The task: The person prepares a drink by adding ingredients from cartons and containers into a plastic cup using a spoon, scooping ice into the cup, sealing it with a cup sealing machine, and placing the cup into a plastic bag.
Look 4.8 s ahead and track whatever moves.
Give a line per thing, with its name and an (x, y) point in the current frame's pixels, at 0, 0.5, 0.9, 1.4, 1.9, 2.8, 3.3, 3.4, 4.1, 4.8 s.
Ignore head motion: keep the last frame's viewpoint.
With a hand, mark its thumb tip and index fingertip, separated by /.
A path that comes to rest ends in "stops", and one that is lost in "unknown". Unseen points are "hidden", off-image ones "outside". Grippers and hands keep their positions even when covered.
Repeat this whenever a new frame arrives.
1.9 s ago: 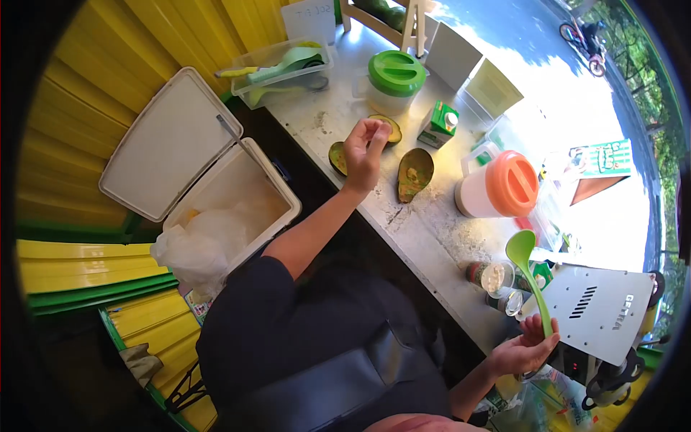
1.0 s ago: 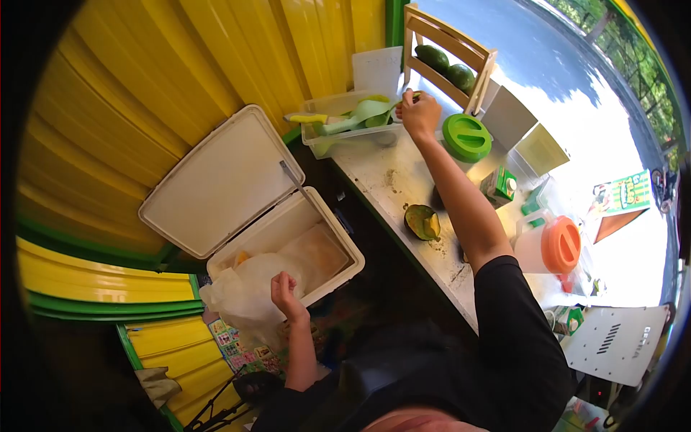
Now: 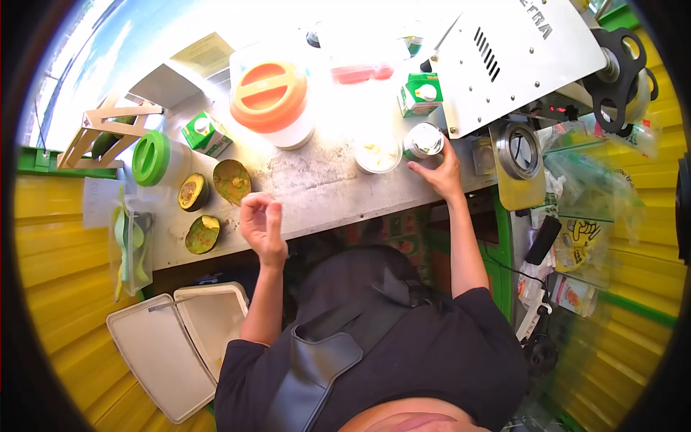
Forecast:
opened milk can: (423, 144) (419, 130) (380, 139) (403, 130) (391, 137) (389, 137) (387, 147) (398, 141) (407, 120) (426, 109)
left hand: (269, 203)/(265, 203) (273, 209)/(272, 210) (264, 214)/(263, 215) (264, 211)/(263, 211) (268, 209)/(266, 208) (264, 204)/(261, 202) (249, 208)/(247, 207) (248, 207)/(244, 207) (240, 244)/(239, 246) (287, 304)/(285, 303)
right hand: (414, 161)/(434, 134) (425, 133)/(427, 104) (395, 129)/(372, 118) (414, 126)/(392, 113) (405, 132)/(381, 120) (409, 128)/(384, 114) (409, 143)/(387, 125) (417, 144)/(396, 125) (406, 142)/(414, 99) (411, 130)/(418, 92)

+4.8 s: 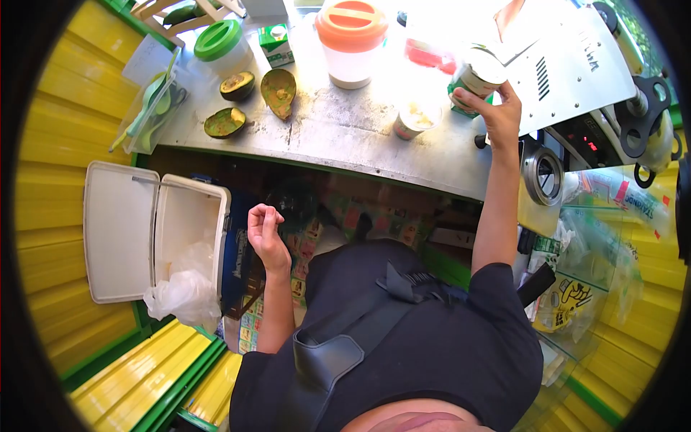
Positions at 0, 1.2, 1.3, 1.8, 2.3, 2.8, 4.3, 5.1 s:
opened milk can: (478, 79) (447, 124) (447, 124) (447, 124) (447, 124) (447, 124) hidden hidden
knotted white plastic bag: (186, 296) (179, 290) (179, 292) (142, 272) (145, 295) (160, 267) (178, 233) (178, 233)
clear plastic bag of ice: (199, 261) (199, 261) (199, 261) (199, 261) (199, 261) (199, 261) (192, 278) (159, 298)
left hand: (269, 209)/(268, 208) (174, 297)/(174, 299) (175, 302)/(173, 302) (139, 285)/(130, 278) (138, 303)/(130, 304) (157, 282)/(150, 274) (207, 306)/(201, 308) (153, 324)/(151, 324)
right hand: (460, 93)/(476, 71) (290, 203)/(297, 196) (274, 204)/(282, 197) (198, 221)/(200, 215) (221, 220)/(226, 211) (222, 205)/(224, 201) (123, 155)/(121, 132) (123, 145)/(117, 130)

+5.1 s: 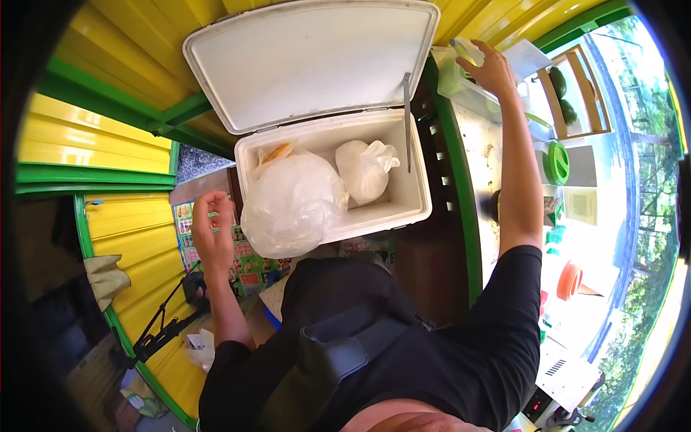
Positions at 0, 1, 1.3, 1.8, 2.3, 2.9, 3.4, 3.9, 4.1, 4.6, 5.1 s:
clear plastic bag of ice: (292, 203) (279, 209) (269, 213) (287, 208) (278, 207) (277, 211) (289, 206) (298, 204) (297, 204) (299, 202) (289, 206)
knife with yellow-green handle: (464, 54) (318, 207) (305, 204) (305, 189) (318, 204) (292, 215) (344, 208) (520, 104) (521, 104) (511, 101) (511, 101)
mint green ice scoop: (496, 85) (496, 85) (496, 85) (496, 85) (496, 85) (496, 85) (496, 85) (496, 85) (496, 85) (489, 79) (510, 69)
left hand: (236, 205)/(227, 196) (241, 213)/(250, 197) (247, 241)/(253, 211) (262, 228)/(256, 199) (264, 240)/(260, 194) (255, 242)/(250, 197) (253, 237)/(251, 191) (256, 240)/(250, 190) (256, 239)/(251, 191) (258, 240)/(251, 189) (255, 239)/(247, 194)
right hand: (462, 66)/(475, 48) (349, 213)/(367, 228) (293, 219)/(302, 220) (295, 170)/(312, 194) (317, 189)/(331, 212) (288, 223)/(293, 230) (422, 225)/(415, 244) (573, 105)/(562, 109) (565, 101)/(558, 103) (456, 61)/(462, 66) (559, 100)/(553, 113)

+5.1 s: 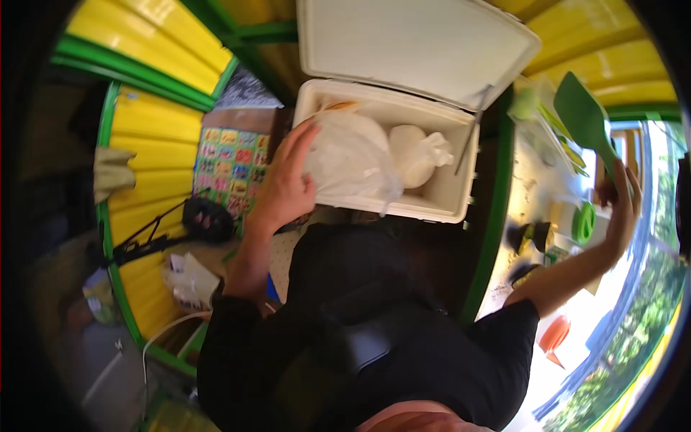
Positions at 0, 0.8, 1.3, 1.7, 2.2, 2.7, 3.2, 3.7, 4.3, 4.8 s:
mint green ice scoop: (586, 121) (360, 154) (365, 178) (368, 181) (367, 184) (380, 205) (487, 346) (491, 391) (502, 392) (502, 388)
left hand: (303, 175)/(319, 125) (307, 177)/(339, 136) (310, 172)/(315, 131) (310, 169)/(318, 139) (309, 160)/(322, 128) (297, 141)/(307, 108) (490, 297)/(512, 277) (486, 374)/(506, 357) (487, 373)/(505, 359) (490, 353)/(515, 334)
right hand: (616, 164)/(607, 172) (378, 178)/(389, 176) (376, 180)/(392, 186) (383, 190)/(393, 195) (387, 195)/(393, 194) (407, 233)/(403, 228) (484, 385)/(480, 376) (485, 413)/(480, 410) (493, 414)/(496, 411) (494, 408)/(499, 408)

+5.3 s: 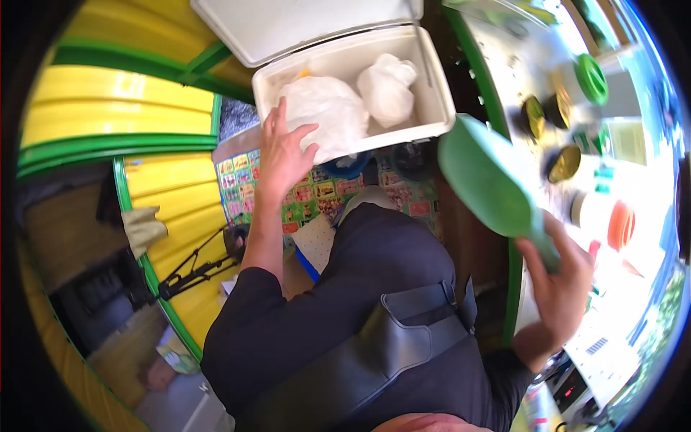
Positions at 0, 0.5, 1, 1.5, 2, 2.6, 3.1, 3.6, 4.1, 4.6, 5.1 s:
clear plastic bag of ice: (322, 113) (307, 117) (311, 112) (314, 111) (313, 117) (323, 125) (322, 125) (320, 121) (315, 116) (330, 117) (330, 117)
mint green ice scoop: (493, 184) (333, 104) (347, 121) (337, 124) (331, 124) (348, 124) (341, 123) (352, 124) (356, 127) (448, 165) (574, 314)
left hand: (308, 141)/(314, 125) (272, 140)/(285, 101) (281, 133)/(300, 97) (284, 121)/(301, 86) (266, 111)/(264, 97) (294, 133)/(295, 117) (304, 111)/(304, 101) (323, 129)/(324, 105) (294, 102)/(296, 91) (329, 55)/(333, 28) (550, 280)/(575, 256)
right hand: (526, 246)/(540, 215) (348, 120)/(350, 124) (359, 127)/(379, 124) (354, 125)/(372, 127) (345, 130)/(359, 128) (366, 128)/(379, 125) (351, 133)/(361, 131) (369, 140)/(377, 136) (382, 151)/(389, 142) (471, 209)/(468, 195) (564, 341)/(559, 336)

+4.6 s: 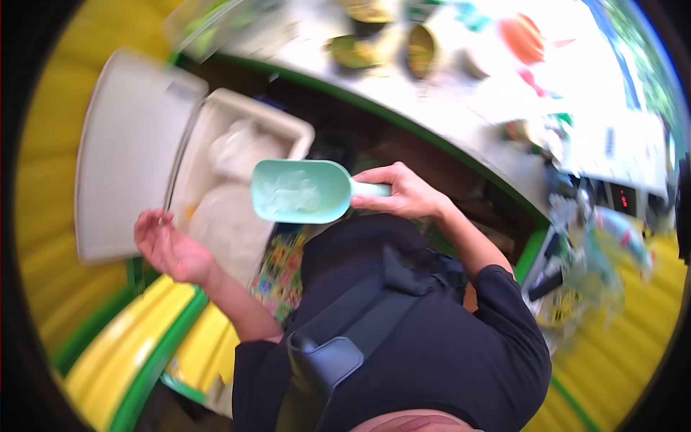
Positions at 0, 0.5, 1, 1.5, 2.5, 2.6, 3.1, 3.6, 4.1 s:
mint green ice scoop: (307, 191) (559, 150) (580, 154) (583, 158) (581, 142) (583, 143) (572, 149) (586, 149) (523, 80)
printed plastic cup: (517, 129) (525, 129) (532, 129) (532, 129) (536, 131) (536, 131) (534, 131) (532, 130) (521, 131)
left hand: (163, 229)/(146, 211) (508, 147)/(510, 105) (532, 147)/(532, 114) (531, 147)/(529, 113) (533, 147)/(531, 115) (533, 147)/(531, 116) (535, 147)/(535, 119) (523, 145)/(519, 107) (364, 178)/(348, 163)
right hand: (357, 201)/(350, 187) (573, 181)/(565, 179) (594, 174)/(589, 178) (596, 181)/(594, 178) (586, 169)/(590, 160) (588, 172)/(592, 163) (579, 177)/(584, 165) (594, 179)/(597, 169) (569, 131)/(563, 112)

